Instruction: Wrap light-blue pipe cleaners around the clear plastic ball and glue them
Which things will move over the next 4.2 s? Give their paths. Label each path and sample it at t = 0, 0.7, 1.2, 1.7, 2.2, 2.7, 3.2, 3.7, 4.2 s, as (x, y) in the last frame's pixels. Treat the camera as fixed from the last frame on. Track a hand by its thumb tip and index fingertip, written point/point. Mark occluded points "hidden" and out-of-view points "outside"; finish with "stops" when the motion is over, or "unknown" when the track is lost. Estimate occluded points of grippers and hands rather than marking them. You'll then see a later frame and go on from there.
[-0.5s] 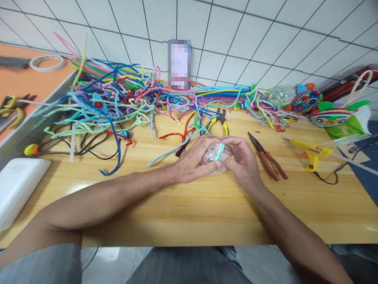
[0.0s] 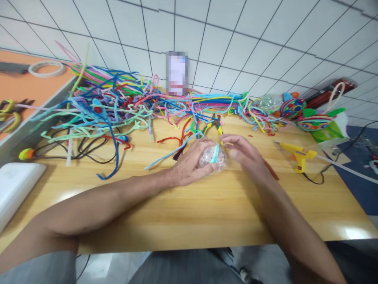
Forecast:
red-handled needle-nose pliers: (269, 167) (252, 153) (235, 164) (236, 165) (237, 166) (236, 164) (252, 152) (254, 161) (254, 161)
right hand: (226, 150)/(223, 142) (247, 159)/(247, 148) (242, 173)/(239, 157) (240, 176)/(237, 158) (241, 177)/(236, 159) (241, 177)/(238, 160) (249, 157)/(246, 147) (226, 160)/(225, 155) (220, 154)/(224, 156)

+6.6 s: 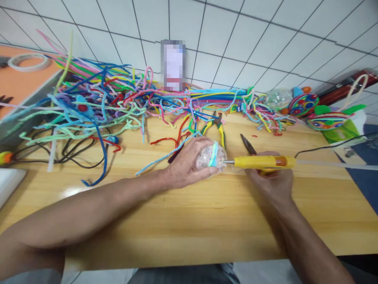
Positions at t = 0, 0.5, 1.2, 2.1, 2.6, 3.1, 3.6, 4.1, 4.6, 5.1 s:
yellow hot glue gun: (263, 163) (255, 174) (243, 191) (242, 183) (241, 183) (241, 185) (240, 185) (239, 186) (241, 187) (246, 185)

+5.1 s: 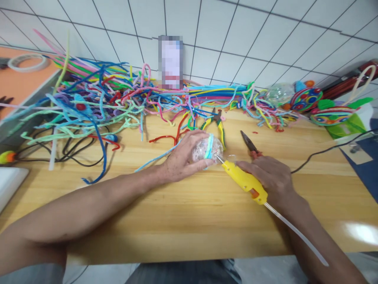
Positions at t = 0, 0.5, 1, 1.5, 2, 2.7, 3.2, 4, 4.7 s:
right hand: (244, 180)/(236, 166) (242, 180)/(233, 165) (241, 180)/(233, 165) (244, 173)/(235, 165) (244, 174)/(233, 166) (244, 170)/(234, 166) (248, 168)/(236, 165) (244, 173)/(234, 166) (244, 170)/(233, 166)

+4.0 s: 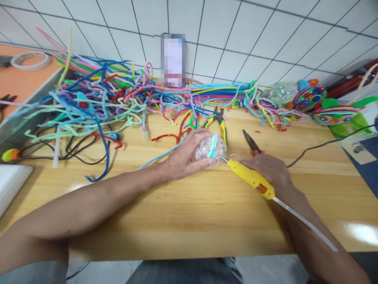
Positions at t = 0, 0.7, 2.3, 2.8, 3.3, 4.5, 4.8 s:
right hand: (248, 172)/(237, 165) (247, 169)/(236, 165) (241, 167)/(230, 165) stops

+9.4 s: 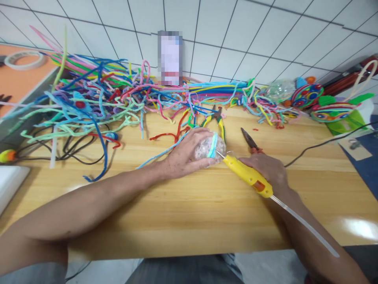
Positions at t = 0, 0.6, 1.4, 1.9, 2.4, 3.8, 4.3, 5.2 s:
red-handled needle-nose pliers: (253, 145) (253, 145) (253, 145) (253, 145) (253, 145) (253, 145) (260, 147) (238, 166)
yellow hot glue gun: (248, 175) (243, 178) (244, 177) (245, 175) (245, 176) (288, 140) stops
right hand: (242, 162)/(232, 164) (242, 176)/(234, 163) (242, 175)/(233, 162) (244, 166)/(234, 161) (245, 168)/(235, 161) (266, 160)/(278, 154) (256, 146)/(254, 144) (242, 170)/(234, 156)

